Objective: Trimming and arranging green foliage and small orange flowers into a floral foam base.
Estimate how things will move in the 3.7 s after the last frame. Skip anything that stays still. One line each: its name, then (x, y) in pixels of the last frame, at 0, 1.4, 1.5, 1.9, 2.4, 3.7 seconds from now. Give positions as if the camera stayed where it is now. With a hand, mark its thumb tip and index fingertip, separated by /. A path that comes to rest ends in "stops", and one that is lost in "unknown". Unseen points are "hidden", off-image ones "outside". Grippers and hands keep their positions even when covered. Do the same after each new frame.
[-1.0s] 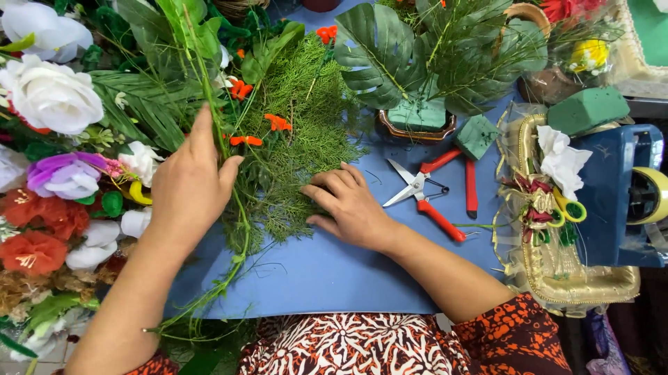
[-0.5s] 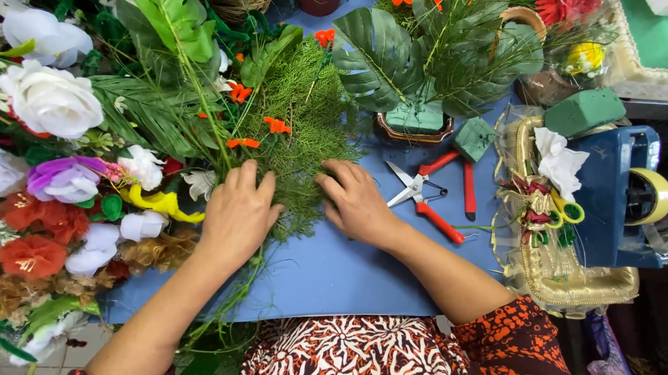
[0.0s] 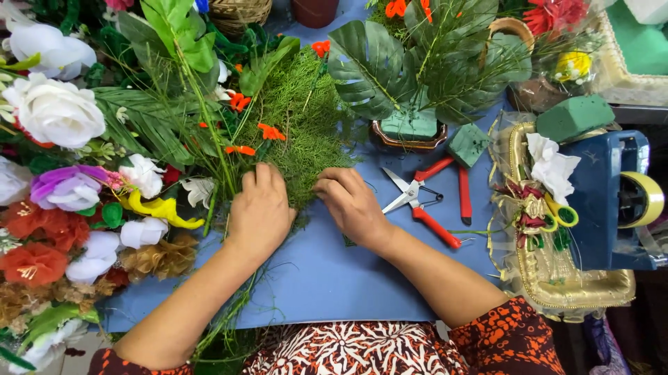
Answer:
long wispy green stem: (235, 198) (235, 198) (235, 198) (231, 196) (235, 190) (287, 187)
left hand: (291, 208)/(269, 170) (260, 144)/(254, 134) (258, 137)/(252, 134) (271, 141)/(259, 115) (234, 151)/(204, 167) (149, 111)/(144, 99)
right hand: (320, 189)/(315, 187) (318, 201)/(313, 175) (318, 201)/(313, 176) (318, 203)/(312, 175) (317, 203)/(312, 175) (333, 196)/(310, 180)

